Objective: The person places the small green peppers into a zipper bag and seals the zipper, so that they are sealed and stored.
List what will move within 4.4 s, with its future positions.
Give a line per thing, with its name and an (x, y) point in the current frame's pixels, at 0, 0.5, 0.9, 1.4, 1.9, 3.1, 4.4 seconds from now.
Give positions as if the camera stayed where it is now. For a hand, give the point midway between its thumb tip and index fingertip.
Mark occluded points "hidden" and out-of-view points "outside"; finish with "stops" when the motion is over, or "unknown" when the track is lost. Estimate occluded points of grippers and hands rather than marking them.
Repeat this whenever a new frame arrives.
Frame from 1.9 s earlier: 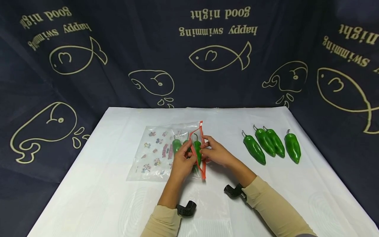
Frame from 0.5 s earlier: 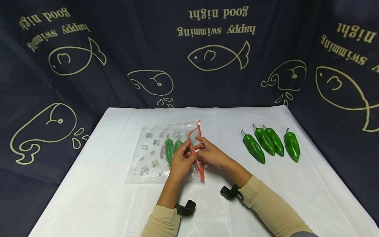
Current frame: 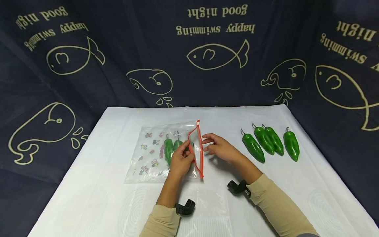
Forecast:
green pepper: (253, 147) (253, 147) (253, 147) (253, 147) (253, 147) (251, 147) (220, 147)
right hand: (206, 142) (220, 132) (234, 133) (248, 133) (253, 136) (249, 140) (220, 139)

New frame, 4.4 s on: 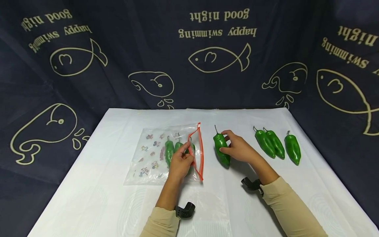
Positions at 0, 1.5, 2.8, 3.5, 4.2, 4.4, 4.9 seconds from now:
green pepper: (169, 153) (169, 153) (167, 153) (164, 155) (161, 155) stops
green pepper: (178, 149) (178, 149) (175, 150) (172, 155) (169, 158) stops
green pepper: (191, 154) (191, 154) (186, 154) (181, 153) (177, 153) stops
green pepper: (221, 149) (200, 152) (195, 154) (191, 157) (187, 156) stops
right hand: (221, 142) (202, 145) (200, 150) (199, 149) (199, 146) (203, 145) (217, 141)

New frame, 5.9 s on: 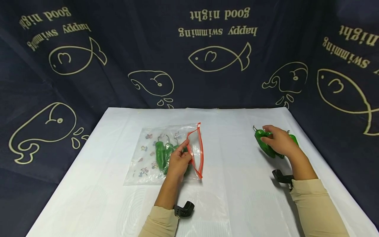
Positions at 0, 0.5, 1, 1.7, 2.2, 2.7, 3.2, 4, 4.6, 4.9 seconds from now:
green pepper: (264, 143) (263, 142) (261, 141) (261, 141) (261, 141) (261, 142) (255, 140) (226, 143) (212, 144) (206, 145)
right hand: (263, 133) (264, 135) (262, 136) (261, 135) (262, 135) (262, 136) (256, 130) (228, 133) (213, 136) (207, 136)

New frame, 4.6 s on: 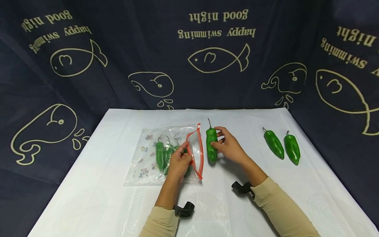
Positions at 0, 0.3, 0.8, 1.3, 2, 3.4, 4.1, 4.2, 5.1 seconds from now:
green pepper: (160, 155) (160, 155) (160, 155) (160, 155) (155, 156) (150, 156) stops
green pepper: (168, 158) (168, 158) (168, 158) (168, 158) (163, 159) (157, 159) stops
green pepper: (176, 153) (176, 153) (176, 153) (176, 153) (171, 158) (166, 161) stops
green pepper: (186, 158) (186, 158) (186, 158) (186, 158) (180, 156) (175, 154) stops
green pepper: (211, 145) (205, 146) (200, 152) (197, 154) (191, 155) (186, 155) stops
right hand: (213, 136) (207, 137) (201, 144) (198, 149) (198, 148) (218, 142) (254, 133) (260, 131) (273, 135)

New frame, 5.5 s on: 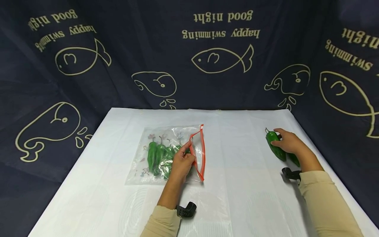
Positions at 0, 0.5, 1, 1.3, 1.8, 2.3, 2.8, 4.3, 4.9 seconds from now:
green pepper: (152, 155) (152, 155) (152, 155) (152, 155) (152, 155) (152, 155) (152, 155) (147, 156) (144, 156)
green pepper: (178, 154) (178, 154) (178, 154) (178, 154) (178, 154) (178, 154) (178, 154) (173, 157) (170, 159)
green pepper: (189, 155) (189, 155) (189, 155) (189, 155) (189, 155) (189, 155) (189, 155) (181, 150) (179, 150)
green pepper: (275, 145) (260, 141) (232, 141) (218, 143) (205, 151) (202, 155) (201, 156) (192, 156) (189, 155)
right hand: (275, 136) (261, 133) (233, 133) (220, 135) (207, 143) (203, 147) (202, 149) (199, 150) (198, 150)

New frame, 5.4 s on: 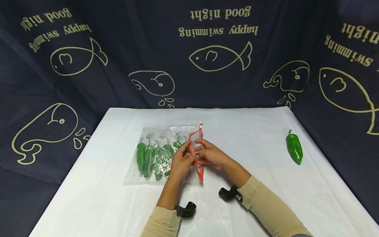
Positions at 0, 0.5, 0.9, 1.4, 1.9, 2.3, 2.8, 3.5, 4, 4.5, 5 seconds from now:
green pepper: (294, 147) (294, 147) (294, 147) (294, 147) (294, 148) (292, 148) (290, 147) (274, 139) (253, 138) (229, 141) (215, 142)
right hand: (197, 149) (217, 137) (247, 129) (290, 130) (301, 137) (299, 140) (296, 139) (279, 133) (257, 131) (233, 135) (219, 136)

